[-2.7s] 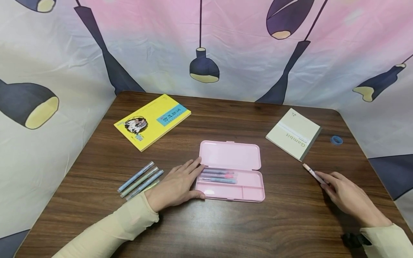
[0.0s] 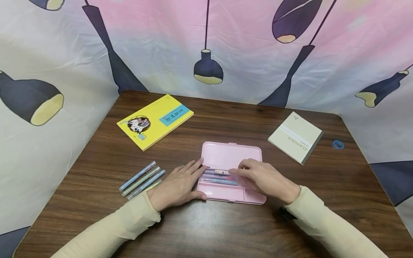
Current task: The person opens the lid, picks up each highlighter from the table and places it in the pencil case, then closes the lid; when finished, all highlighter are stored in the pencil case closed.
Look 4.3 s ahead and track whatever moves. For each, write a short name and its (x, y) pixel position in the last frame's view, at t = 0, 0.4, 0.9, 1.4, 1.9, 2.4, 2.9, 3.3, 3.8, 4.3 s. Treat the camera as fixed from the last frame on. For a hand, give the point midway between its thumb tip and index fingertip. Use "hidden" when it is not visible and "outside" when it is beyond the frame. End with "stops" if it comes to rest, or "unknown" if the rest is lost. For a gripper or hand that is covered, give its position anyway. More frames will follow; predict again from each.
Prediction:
pale peach highlighter: (228, 173) (220, 173) stops
right hand: (230, 177) (220, 177) (216, 177) (216, 177) (216, 177) (217, 177) (222, 177) (233, 181) (245, 184) (246, 185)

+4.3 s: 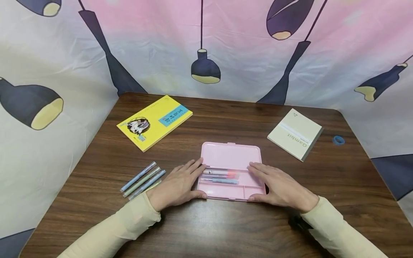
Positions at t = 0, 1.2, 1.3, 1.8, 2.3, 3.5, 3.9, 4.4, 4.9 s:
yellow highlighter: (149, 188) (149, 188) (149, 188) (149, 188) (145, 194) (147, 193) (148, 191) (164, 179) (199, 169)
left hand: (201, 180) (157, 193) (152, 194) (136, 201) (134, 200) (136, 197) (137, 196) (152, 184) (188, 173)

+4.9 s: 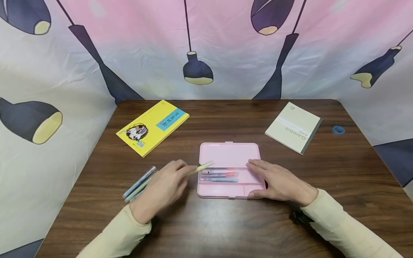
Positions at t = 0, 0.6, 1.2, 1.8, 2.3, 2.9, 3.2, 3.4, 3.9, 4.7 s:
yellow highlighter: (196, 170) (226, 171) (225, 175) (223, 176) (223, 177) (223, 177) (223, 177) (223, 177) (223, 177) (219, 176)
left hand: (185, 174) (213, 173) (212, 178) (211, 179) (211, 179) (211, 178) (211, 178) (211, 178) (212, 179) (192, 181)

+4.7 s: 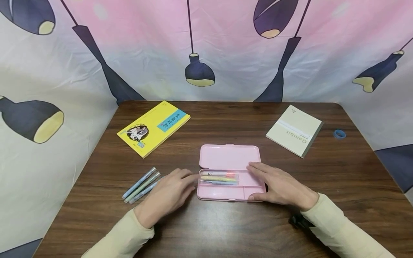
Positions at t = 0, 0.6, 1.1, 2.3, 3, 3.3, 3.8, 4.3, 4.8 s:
blue highlighter: (145, 191) (145, 191) (145, 191) (150, 190) (150, 189) (150, 189) (152, 186) (179, 177) (211, 180)
left hand: (191, 183) (148, 190) (138, 196) (139, 196) (139, 196) (139, 196) (141, 193) (165, 182) (196, 185)

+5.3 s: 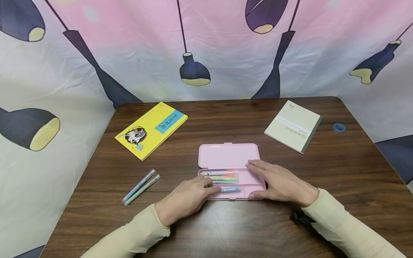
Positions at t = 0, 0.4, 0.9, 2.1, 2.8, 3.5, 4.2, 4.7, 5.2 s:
left hand: (212, 192) (212, 193) (211, 193) (200, 190) (152, 185) (135, 194) stops

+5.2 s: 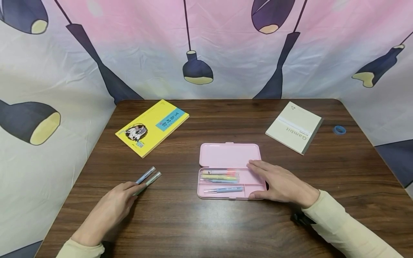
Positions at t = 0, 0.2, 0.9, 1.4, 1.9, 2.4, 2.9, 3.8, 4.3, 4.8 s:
gray-green highlighter: (145, 185) (145, 185) (145, 186) (150, 183) (176, 178) (213, 178) (228, 190) (228, 190) (227, 191) (225, 193)
left hand: (134, 192) (134, 192) (134, 192) (139, 189) (164, 182) (202, 183) (217, 193) (217, 193) (215, 193) (211, 189)

